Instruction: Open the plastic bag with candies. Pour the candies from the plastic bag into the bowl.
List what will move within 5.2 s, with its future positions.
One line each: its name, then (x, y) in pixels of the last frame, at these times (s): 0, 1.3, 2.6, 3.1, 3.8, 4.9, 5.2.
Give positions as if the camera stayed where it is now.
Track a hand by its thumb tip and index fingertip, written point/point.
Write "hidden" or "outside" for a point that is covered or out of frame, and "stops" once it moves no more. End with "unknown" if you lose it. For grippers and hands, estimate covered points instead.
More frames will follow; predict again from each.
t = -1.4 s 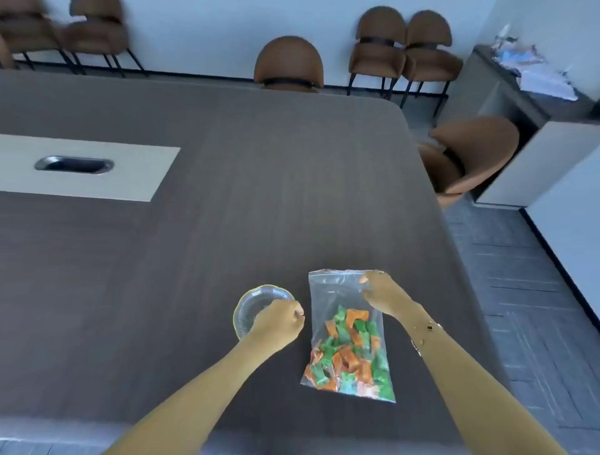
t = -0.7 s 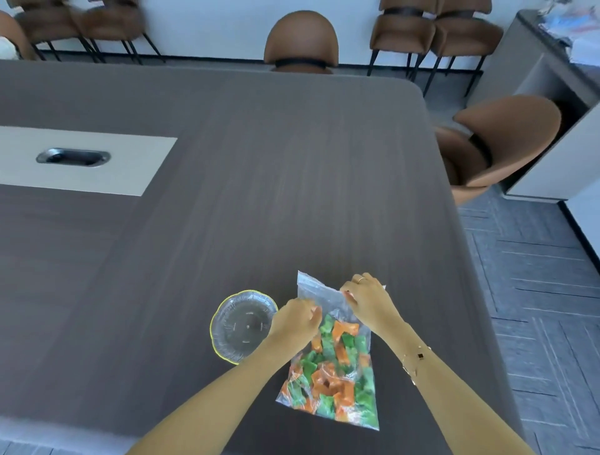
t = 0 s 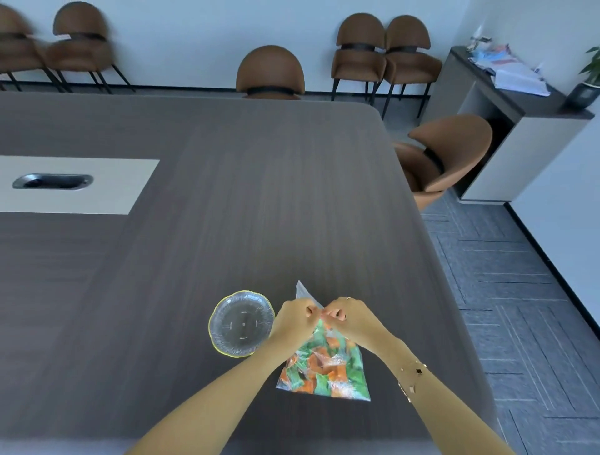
clear plastic zip bag: (324, 352) (330, 314) (320, 302) (255, 318) (234, 349) (223, 343) (223, 339)
orange and green wrapped candies: (324, 366) (330, 342) (318, 339) (271, 360) (245, 377) (229, 356) (227, 350)
left hand: (317, 308)/(317, 318) (293, 300)/(282, 304) (270, 361)/(278, 311) (248, 371)/(259, 327) (221, 383)/(231, 361) (235, 373)/(231, 366) (234, 364)/(235, 349)
right hand: (323, 313)/(321, 317) (361, 263)/(368, 262) (330, 300)/(325, 316) (267, 326)/(260, 337) (229, 354)/(245, 365) (241, 361)/(248, 352) (247, 344)/(245, 328)

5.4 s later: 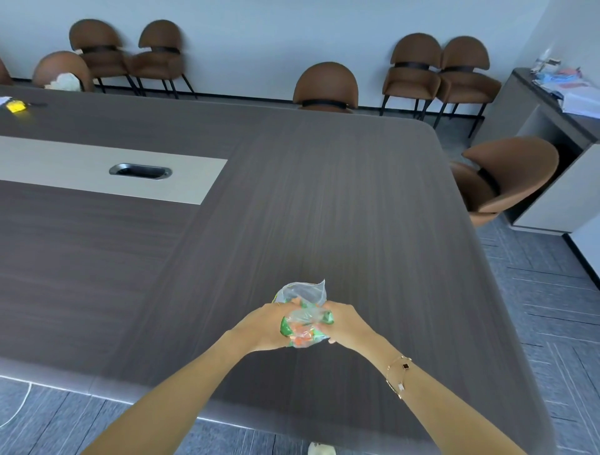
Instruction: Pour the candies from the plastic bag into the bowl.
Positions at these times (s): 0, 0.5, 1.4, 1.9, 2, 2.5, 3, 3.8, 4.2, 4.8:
clear plastic zip bag: (304, 315) (306, 306) (304, 305) (302, 301) (301, 300) (298, 293) (300, 289) (304, 281) (304, 278) (302, 269)
orange and green wrapped candies: (305, 326) (301, 316) (300, 323) (301, 319) (301, 318) stops
left hand: (306, 337)/(309, 315) (290, 315)/(294, 290) (275, 295)/(274, 288) (289, 284)/(271, 283) (290, 285)/(271, 286) (289, 278)/(266, 279) (285, 259)/(266, 265) (290, 239)/(274, 246) (287, 235)/(271, 241) (285, 225)/(267, 230)
right hand: (318, 324)/(315, 311) (321, 306)/(325, 296) (324, 292)/(325, 289) (328, 278)/(339, 289) (329, 277)/(340, 289) (325, 271)/(335, 283) (325, 262)/(333, 276) (331, 245)/(338, 255) (330, 239)/(334, 249) (327, 225)/(331, 236)

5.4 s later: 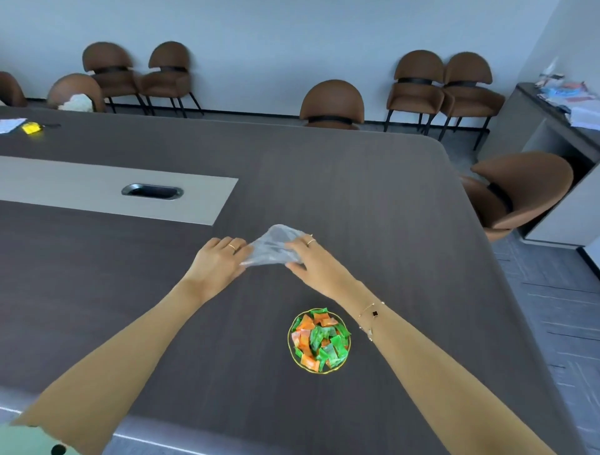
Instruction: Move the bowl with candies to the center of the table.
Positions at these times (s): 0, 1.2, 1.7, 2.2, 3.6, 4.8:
clear plastic zip bag: (274, 247) (252, 325) (244, 321) (244, 321) (244, 321) hidden
gold-rimmed glass bowl: (319, 341) (319, 341) (319, 341) (319, 339) (351, 217) (347, 215)
orange and green wrapped candies: (319, 341) (319, 341) (319, 341) (318, 339) (351, 217) (347, 216)
left hand: (232, 272)/(241, 257) (202, 370)/(222, 346) (269, 319)/(276, 321) (287, 336)/(290, 340) (334, 209)/(334, 209) (325, 210)/(326, 207)
right hand: (290, 262)/(288, 246) (257, 371)/(254, 347) (354, 318)/(351, 310) (351, 347)/(350, 350) (380, 221)/(376, 225) (374, 217)/(369, 220)

